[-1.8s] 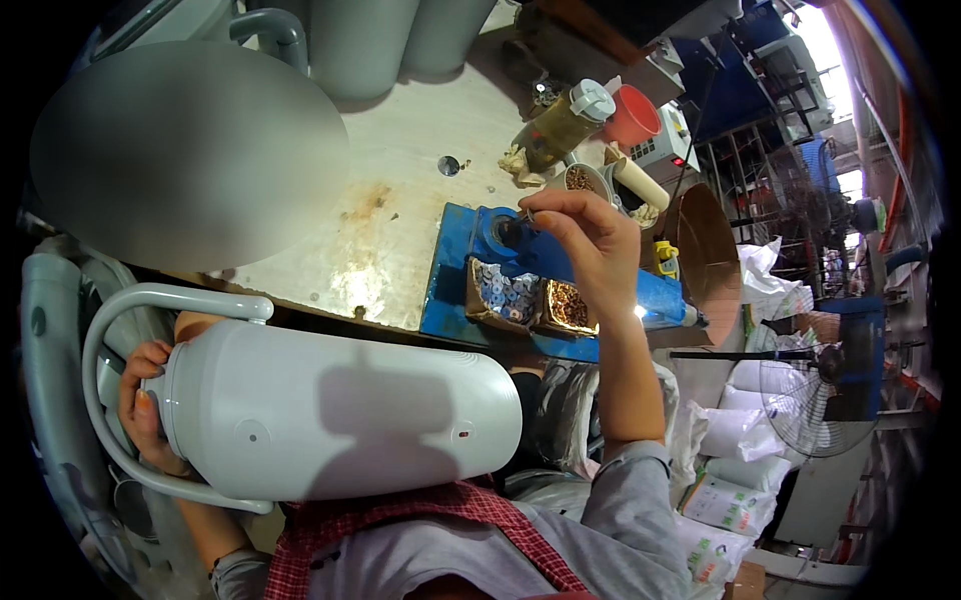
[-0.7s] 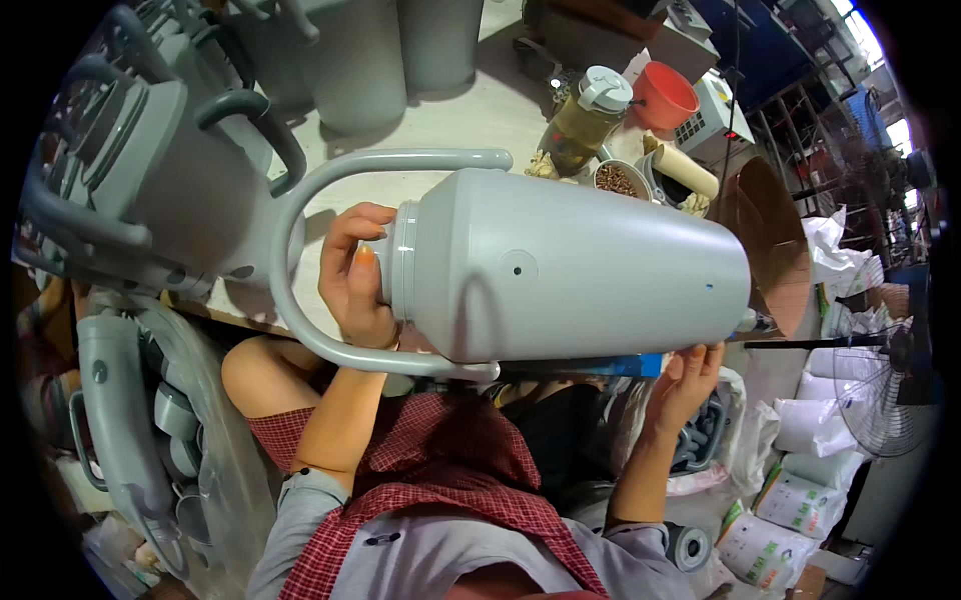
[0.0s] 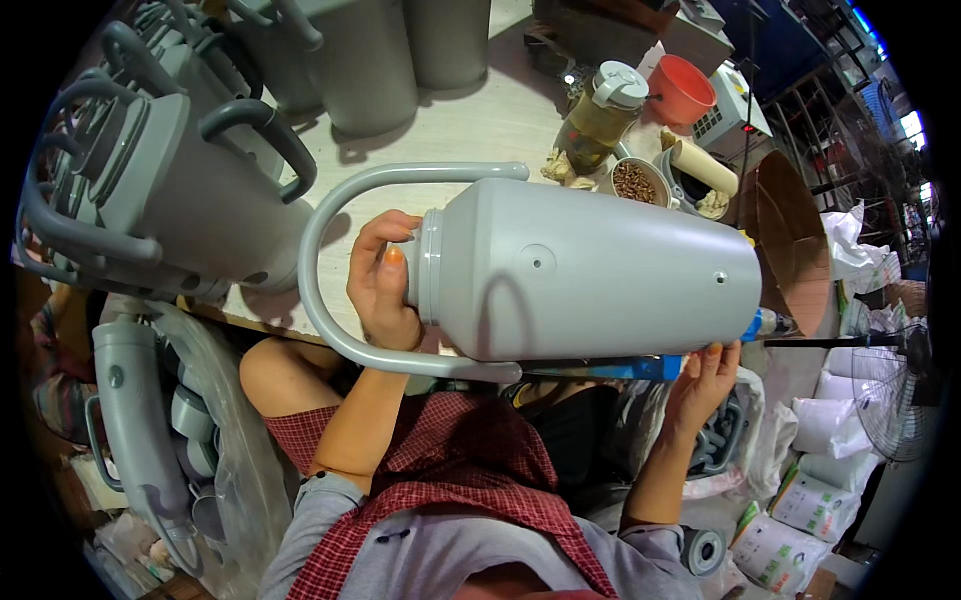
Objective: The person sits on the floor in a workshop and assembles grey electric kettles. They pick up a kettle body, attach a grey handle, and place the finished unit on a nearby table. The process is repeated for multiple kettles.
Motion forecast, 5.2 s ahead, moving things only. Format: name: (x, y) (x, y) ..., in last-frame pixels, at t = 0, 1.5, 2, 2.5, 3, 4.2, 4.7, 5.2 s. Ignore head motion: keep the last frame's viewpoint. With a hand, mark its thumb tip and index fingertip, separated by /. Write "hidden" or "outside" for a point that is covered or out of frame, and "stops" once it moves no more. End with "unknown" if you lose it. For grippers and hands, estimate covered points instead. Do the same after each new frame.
grey kettle body: (578, 273) (595, 274) (545, 280) (540, 282) (535, 277) (359, 313) (377, 340) (377, 342)
dark grey kettle handle: hidden (783, 329) (592, 244) (589, 243) (591, 242) (215, 203) (288, 229) (271, 246)
left hand: (397, 253)/(409, 230) (439, 299)/(445, 258) (474, 320)/(478, 267) (476, 319)/(475, 257) (476, 325)/(477, 276) (196, 385)/(217, 356) (207, 391)/(237, 360) (205, 411)/(221, 375)
right hand: (714, 346)/(720, 327) (768, 348)/(798, 307) (589, 272)/(583, 215) (591, 271)/(580, 208) (586, 270)/(576, 212) (622, 312)/(627, 294) (634, 307)/(636, 295) (549, 250)/(555, 241)

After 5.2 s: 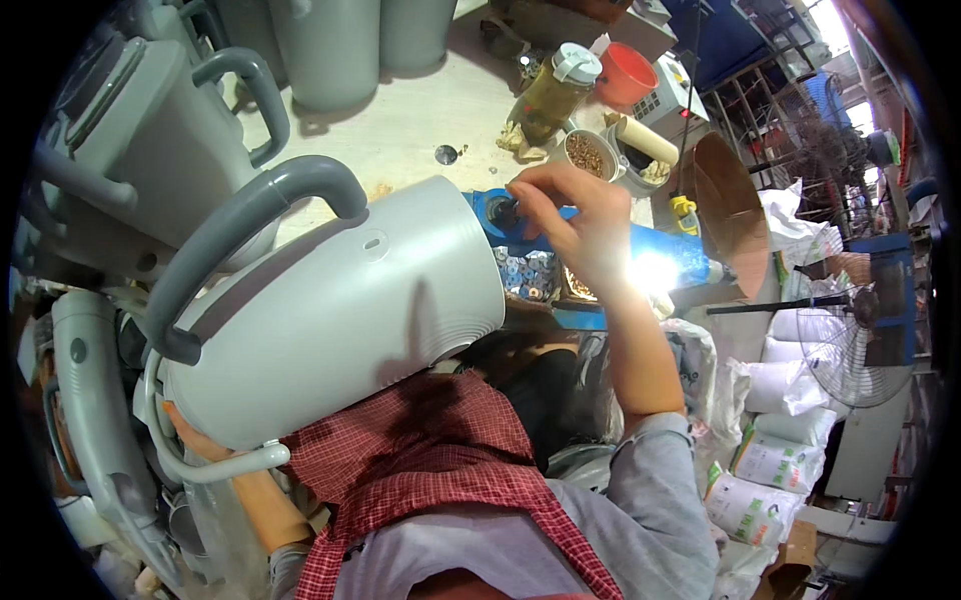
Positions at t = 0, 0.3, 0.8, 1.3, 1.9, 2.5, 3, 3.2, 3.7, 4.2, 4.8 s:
grey kettle body: (338, 315) (331, 312) (330, 320) (342, 308) (399, 270) (414, 270) (397, 253) (397, 251) (380, 264) (371, 226) (321, 322)
dark grey kettle handle: (228, 220) (201, 212) (214, 214) (227, 217) (345, 154) (364, 161) (314, 118) (316, 120) (364, 120) (357, 96) (268, 216)
left hand: (167, 408)/(180, 366) (161, 411)/(172, 374) (158, 406)/(177, 366) (162, 399)/(178, 359) (173, 356)/(207, 314) (208, 314)/(246, 300) (179, 297)/(223, 296) (190, 296)/(224, 294) (182, 312)/(196, 293) (228, 302)/(258, 257) (139, 381)/(152, 346)
right hand: (521, 192)/(525, 186) (511, 203)/(521, 192) (518, 276)/(518, 270) (550, 204)/(543, 180) (572, 267)/(582, 246) (588, 245)/(600, 221) (528, 157)/(512, 104) (525, 174)/(510, 121) (520, 188)/(516, 142) (522, 197)/(538, 144) (665, 497)/(673, 494)

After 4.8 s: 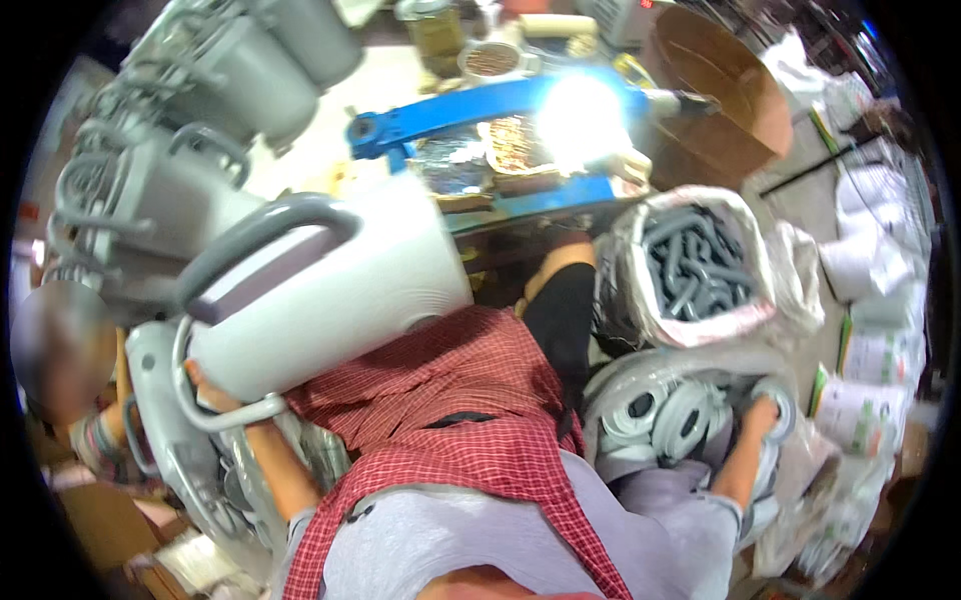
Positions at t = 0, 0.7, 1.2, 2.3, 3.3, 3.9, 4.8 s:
grey kettle body: (330, 300) (339, 296) (344, 308) (135, 331) (134, 280) stops
grey kettle body: (252, 78) (252, 78) (252, 78) (210, 104) (174, 233) (327, 329) (278, 311)
dark grey kettle handle: (255, 232) (240, 228) (257, 206) (157, 257) (133, 262) stops
round grey kettle base: (773, 408) (483, 215) (506, 213) (210, 349) (198, 354) hidden hidden
left hand: (189, 376)/(198, 352) (217, 372)/(236, 345) (209, 375)/(230, 354) (60, 339)/(71, 368) (68, 360)/(49, 345) (197, 288)/(247, 241) (203, 329)/(216, 283)
right hand: (758, 401)/(766, 395) (444, 345)/(438, 234) (457, 360)/(454, 244) (188, 85)/(205, 42) unknown

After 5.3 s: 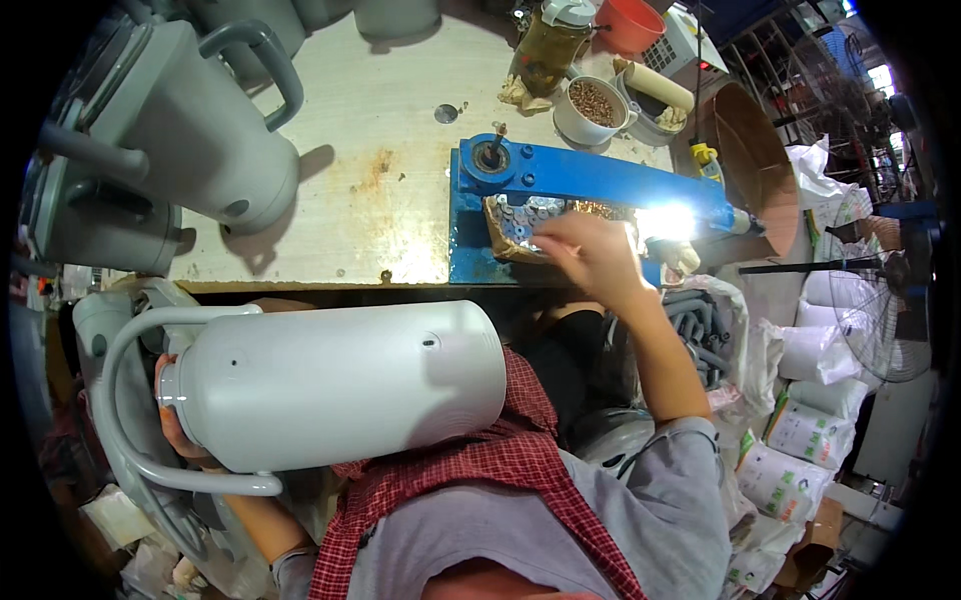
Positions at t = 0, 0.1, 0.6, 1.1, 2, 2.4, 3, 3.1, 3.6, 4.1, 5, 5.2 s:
grey kettle body: (338, 387) (341, 379) (322, 315) (321, 266) (556, 187) (547, 184) (491, 182) (481, 172) (523, 188) (522, 177) (525, 180) (517, 181)
dark grey kettle handle: hidden hidden hidden hidden hidden hidden hidden (719, 360) (771, 252) (595, 107) (537, 112) (538, 120)
left hand: (159, 410)/(170, 351) (161, 409)/(169, 349) (156, 397)/(166, 349) (158, 368)/(172, 331) (388, 211)/(367, 155) (370, 207)/(357, 151) (289, 192)/(303, 158) (290, 184)/(299, 155) (342, 212)/(347, 191) (432, 205)/(433, 182) stops
right hand: (548, 241)/(543, 223) (538, 242)/(532, 234) (561, 197)/(558, 175) (534, 206)/(551, 144) (701, 261)/(703, 243) (696, 251)/(697, 233) (693, 310)/(708, 304) (690, 355)/(707, 351) (766, 259)/(792, 245) (615, 235)/(593, 225) (564, 117)/(518, 89) (568, 137)/(519, 102)

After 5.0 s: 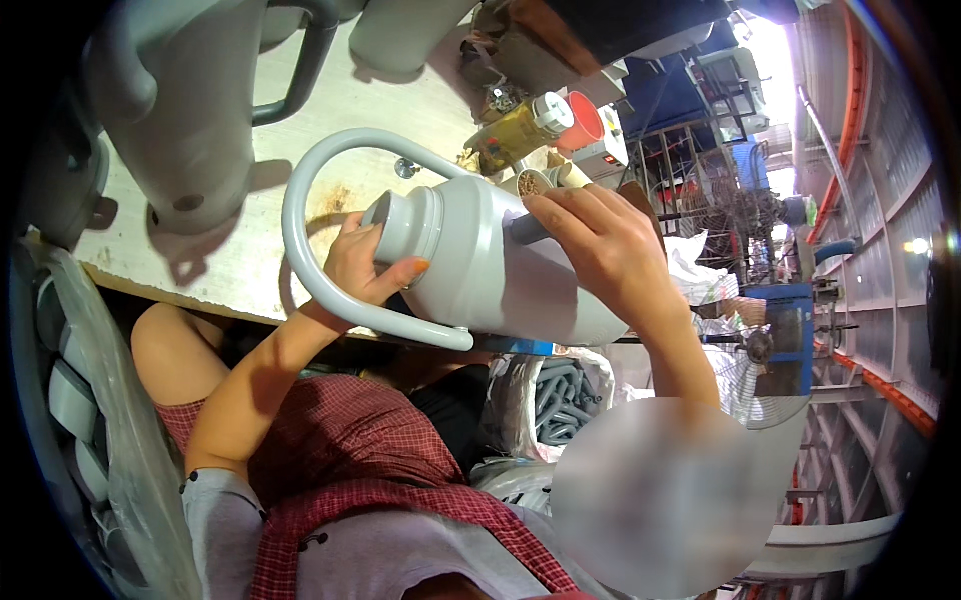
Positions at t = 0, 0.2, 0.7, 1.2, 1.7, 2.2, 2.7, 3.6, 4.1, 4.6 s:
grey kettle body: (503, 267) (497, 266) (490, 259) (501, 263) (284, 287) (268, 307) (263, 323) (254, 324) (256, 325) (263, 322)
dark grey kettle handle: (548, 225) (544, 230) (542, 229) (542, 214) (187, 132) (167, 161) (150, 192) (157, 193) (152, 192) (162, 196)
left hand: (425, 266)/(412, 237) (427, 269)/(410, 237) (429, 273)/(409, 230) (408, 234)/(400, 250) (69, 369)/(94, 320) (73, 399)/(94, 349) (74, 414)/(89, 360) (77, 412)/(95, 357) stops
right hand: (564, 234)/(543, 203) (559, 247)/(539, 213) (540, 250)/(527, 213) (510, 246)/(535, 195) (534, 328)/(536, 319) (525, 304)/(523, 292) (507, 225)/(510, 221) (493, 232)/(495, 225) (470, 294)/(469, 280) (539, 278)/(549, 270)

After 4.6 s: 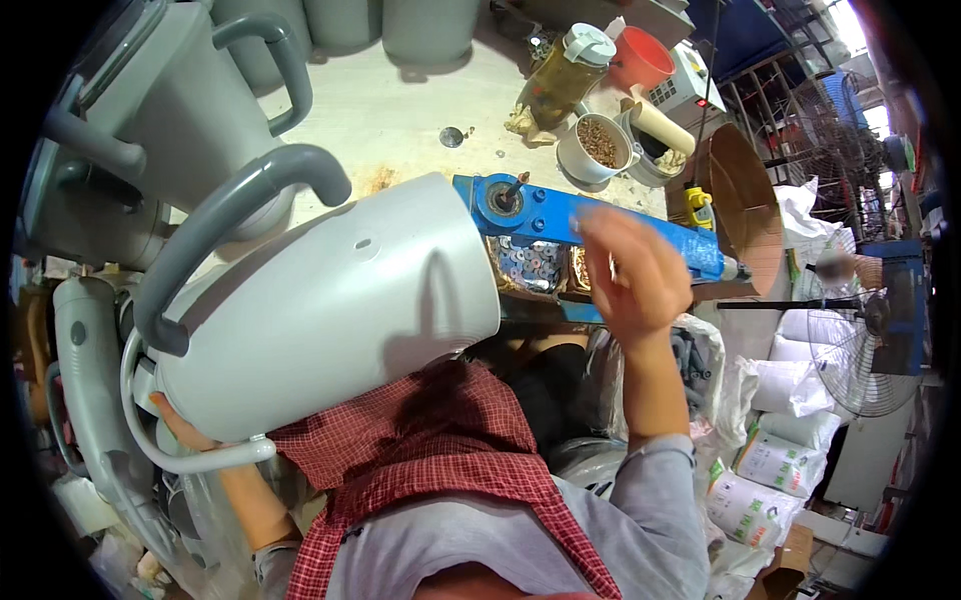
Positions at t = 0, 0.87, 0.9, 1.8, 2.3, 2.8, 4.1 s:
grey kettle body: (330, 307) (405, 247) (404, 250) (408, 242) (410, 249) (388, 253) (383, 359)
dark grey kettle handle: (218, 213) (342, 140) (344, 142) (375, 121) (391, 128) (409, 123) (300, 243)
left hand: (156, 395)/(176, 353) (170, 328)/(207, 285) (177, 319)/(213, 279) (185, 288)/(225, 270) (191, 279)/(233, 273) (195, 278)/(199, 261) (235, 333)/(251, 315)
right hand: (584, 234)/(587, 222) (589, 258)/(594, 252) (592, 256)/(597, 251) (524, 128)/(508, 83) (531, 166)/(521, 119) (511, 177)/(519, 118) (722, 481)/(736, 471)

